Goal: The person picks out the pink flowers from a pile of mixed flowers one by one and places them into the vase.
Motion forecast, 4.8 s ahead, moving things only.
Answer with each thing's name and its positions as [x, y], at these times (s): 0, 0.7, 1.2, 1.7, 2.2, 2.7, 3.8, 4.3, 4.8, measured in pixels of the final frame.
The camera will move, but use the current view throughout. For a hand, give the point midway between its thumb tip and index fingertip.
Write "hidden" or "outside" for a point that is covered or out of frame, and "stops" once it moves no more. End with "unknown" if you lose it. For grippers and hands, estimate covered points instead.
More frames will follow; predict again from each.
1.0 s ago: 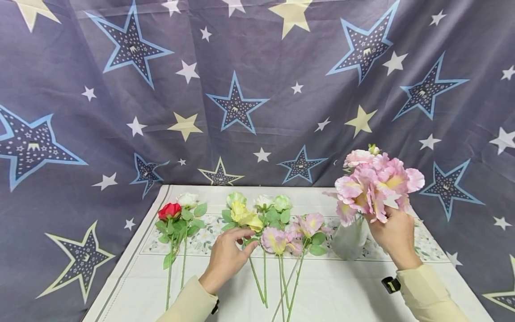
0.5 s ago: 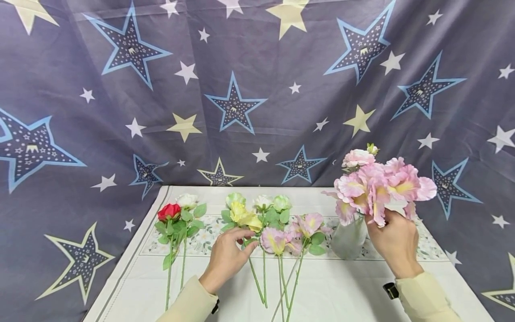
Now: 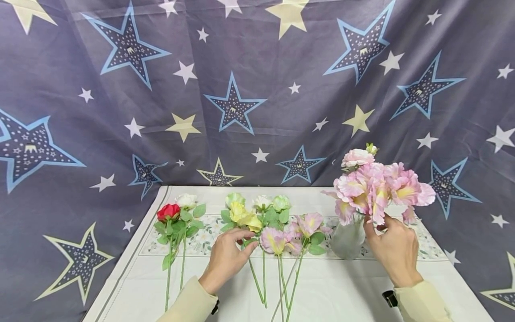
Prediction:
left hand: [251, 238] [251, 239] [252, 240] [258, 244] [267, 250] [278, 250] [285, 261] stops
right hand: [365, 223] [357, 226] [342, 234] [330, 243] [322, 250] [321, 253] stops

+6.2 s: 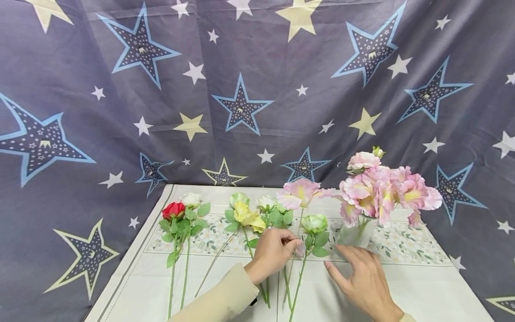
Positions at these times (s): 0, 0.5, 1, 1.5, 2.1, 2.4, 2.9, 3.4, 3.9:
pink artificial iris: [303, 195] [306, 194] [309, 203] [316, 210] [321, 216] [327, 216] [344, 217] [361, 216] [379, 214]
left hand: [294, 242] [296, 241] [299, 246] [301, 250] [301, 253] [297, 256] [286, 244] [272, 239] [264, 241]
right hand: [323, 253] [316, 246] [307, 236] [304, 236] [305, 240] [311, 242] [323, 243] [337, 235] [355, 233]

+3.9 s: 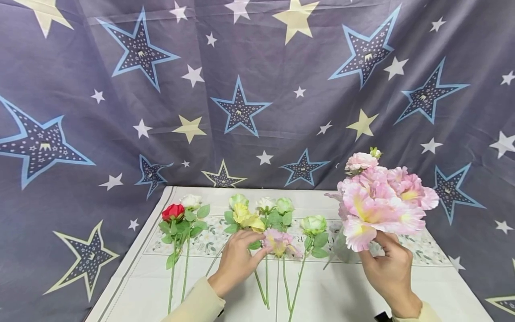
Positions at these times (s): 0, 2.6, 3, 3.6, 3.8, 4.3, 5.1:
pink artificial iris: [376, 215] [472, 190] [440, 193] [405, 196] [398, 197] [392, 207] [397, 210]
right hand: [352, 233] [434, 204] unknown

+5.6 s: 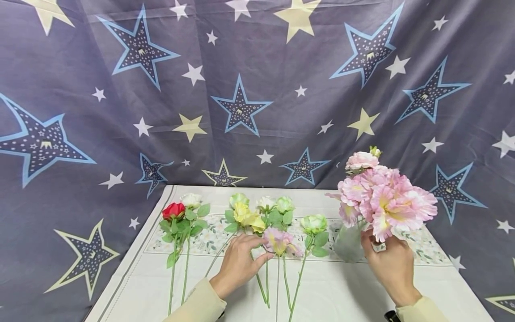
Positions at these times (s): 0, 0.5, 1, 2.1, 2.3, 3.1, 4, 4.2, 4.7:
pink artificial iris: [280, 241] [280, 241] [280, 241] [280, 242] [280, 242] [285, 233] [279, 213] [280, 214] [287, 217]
left hand: [265, 247] [267, 250] [271, 254] [272, 271] [273, 271] [267, 261] [280, 243] [283, 242] [286, 249]
right hand: [359, 234] [341, 242] [330, 250] [323, 257] [323, 258] [322, 258] [314, 254] [308, 254] [297, 253]

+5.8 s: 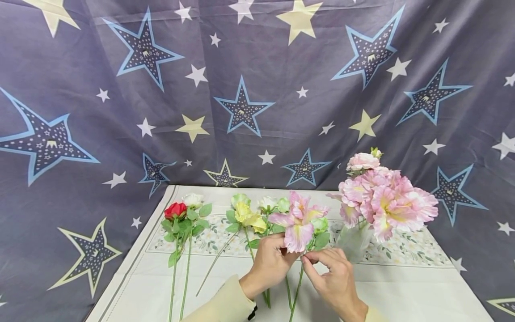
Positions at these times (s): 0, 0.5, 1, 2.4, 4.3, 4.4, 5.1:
pink artificial iris: [299, 222] [301, 226] [306, 226] [363, 219] [391, 202] [393, 203] [387, 202]
left hand: [296, 246] [292, 251] [295, 250] [263, 245] stops
right hand: [297, 255] [300, 257] [305, 256] [351, 232] [370, 213] [369, 218] [361, 217]

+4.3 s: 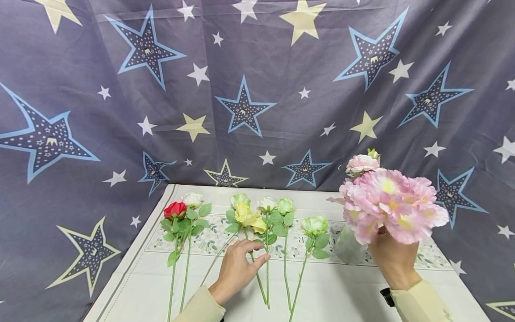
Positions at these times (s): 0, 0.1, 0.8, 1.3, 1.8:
pink artificial iris: [393, 204] [394, 205] [389, 204] [385, 204] [382, 205]
right hand: [371, 215] [370, 220] [362, 219] [362, 222] [363, 229]

